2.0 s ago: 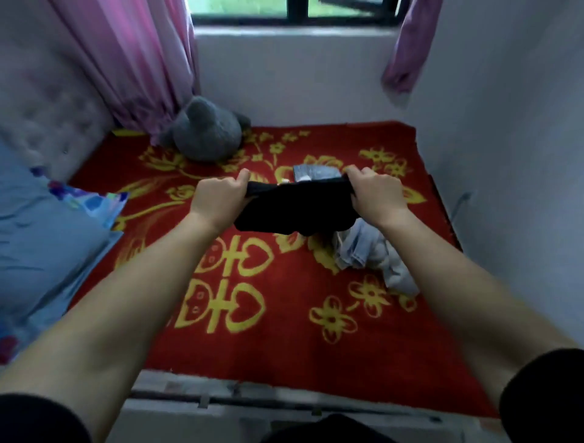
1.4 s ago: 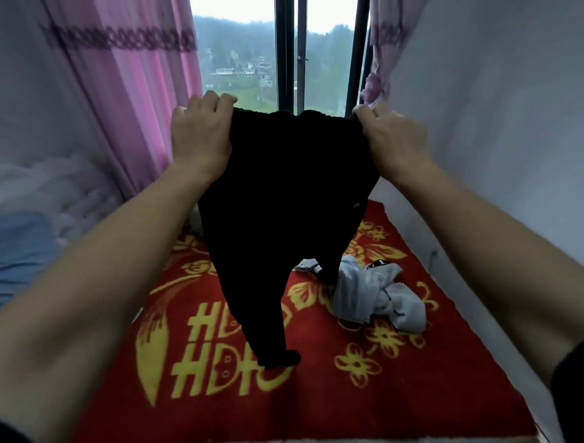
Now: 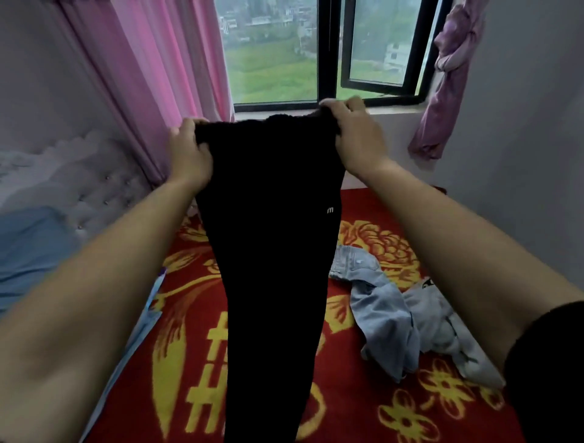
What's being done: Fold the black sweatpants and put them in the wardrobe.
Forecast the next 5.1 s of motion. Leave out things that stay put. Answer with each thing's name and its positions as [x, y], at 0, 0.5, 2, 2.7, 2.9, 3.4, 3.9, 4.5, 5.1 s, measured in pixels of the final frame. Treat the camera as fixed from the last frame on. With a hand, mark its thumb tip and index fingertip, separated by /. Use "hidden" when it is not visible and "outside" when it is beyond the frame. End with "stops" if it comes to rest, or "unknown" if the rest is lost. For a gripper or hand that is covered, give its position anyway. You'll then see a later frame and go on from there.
black sweatpants: [272, 251] [268, 146] [291, 426] [293, 418] [291, 418] [292, 425] [285, 395] [260, 403] [251, 414]
left hand: [194, 152]/[202, 133] [136, 93]/[150, 48] outside outside outside outside outside outside outside
right hand: [338, 130]/[324, 107] [347, 60]/[334, 26] outside outside outside [365, 417]/[367, 423] [326, 398]/[329, 382] [226, 404]/[236, 385] [265, 388]/[272, 380]

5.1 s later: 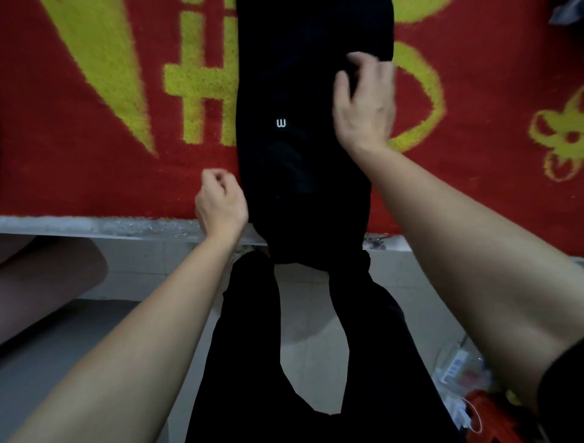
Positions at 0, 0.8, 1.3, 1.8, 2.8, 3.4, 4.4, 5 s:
black sweatpants: [308, 123] [321, 102] [315, 68] [316, 22] [321, 50] [315, 122] [322, 51] [298, 20]
left hand: [221, 175]/[227, 176] [282, 59]/[246, 25] [269, 24]/[257, 8] [278, 33]/[262, 12] [271, 99]/[247, 117] [278, 195]/[260, 218] [293, 40]/[291, 40] [230, 17]/[224, 32]
right hand: [343, 75]/[353, 59] [375, 49]/outside [348, 43]/[364, 4] [351, 41]/[361, 4] [376, 79]/[406, 92] [338, 215]/[354, 241] outside outside

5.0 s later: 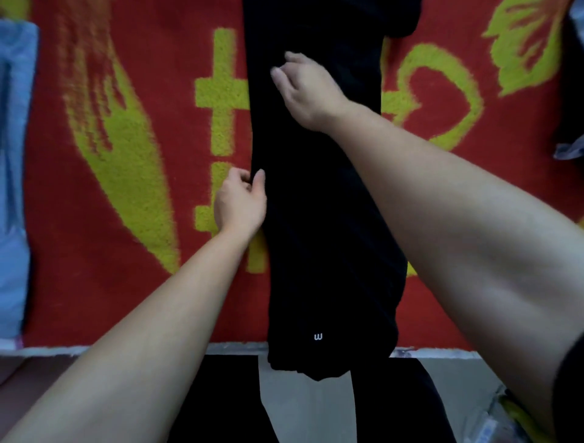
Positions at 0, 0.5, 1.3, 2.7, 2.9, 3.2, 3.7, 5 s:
black sweatpants: [319, 169] [323, 152] [311, 107] [311, 84] [313, 78] [317, 92] [336, 188] [334, 221]
left hand: [256, 168]/[250, 176] [279, 81]/[249, 71] [280, 38]/[245, 11] unknown
right hand: [277, 69]/[278, 86] [337, 47]/[354, 15] outside outside outside outside [408, 16]/[404, 4] [329, 126]/[340, 72]

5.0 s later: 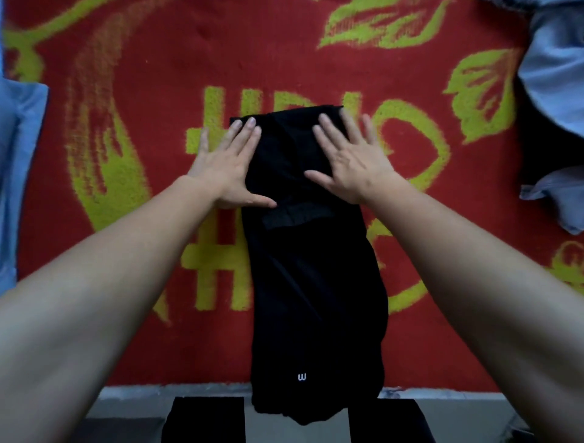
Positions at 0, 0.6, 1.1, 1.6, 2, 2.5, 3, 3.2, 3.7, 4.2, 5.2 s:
black sweatpants: [312, 260] [307, 253] [308, 231] [315, 208] [317, 244] [312, 287] [312, 291] [311, 291] [311, 278] [311, 288] [320, 231]
left hand: [279, 200]/[255, 123] [276, 172]/[249, 157] [270, 135]/[268, 115] [275, 92]/[276, 63] [277, 134]/[267, 107] [246, 229]/[245, 233] [249, 249]/[242, 247] [276, 216]/[269, 190] [296, 204]/[285, 167] [291, 211]/[272, 197] [247, 239]/[260, 217]
right hand: [309, 170]/[317, 123] [316, 152]/[324, 151] [335, 119]/[346, 93] [352, 82]/[358, 71] [363, 126]/[372, 105] [378, 263]/[369, 233] [359, 254]/[368, 236] [361, 221]/[365, 189] [330, 210]/[342, 172] [332, 207]/[349, 191] [382, 259]/[368, 238]

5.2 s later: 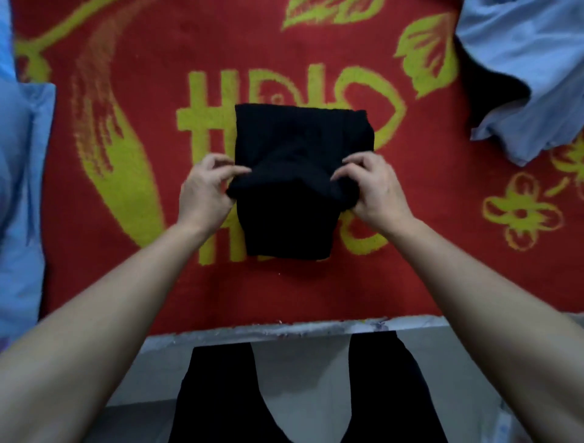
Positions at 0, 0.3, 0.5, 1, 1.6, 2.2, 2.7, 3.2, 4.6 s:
black sweatpants: [297, 178] [298, 189] [297, 191] [297, 189] [297, 188] [295, 189] [288, 195] [267, 203] hidden
left hand: [235, 191]/[245, 171] [227, 233]/[238, 213] [220, 240]/[239, 222] [277, 215]/[266, 185] [273, 195]/[231, 179] [259, 208]/[228, 243] [285, 226]/[289, 227] [256, 231]/[238, 237] unknown
right hand: [351, 196]/[337, 180] [351, 234]/[336, 218] [361, 242]/[335, 225] [306, 217]/[323, 187] [318, 192]/[362, 186] [314, 198]/[344, 196] [304, 219]/[298, 224] [280, 176]/[296, 164] unknown

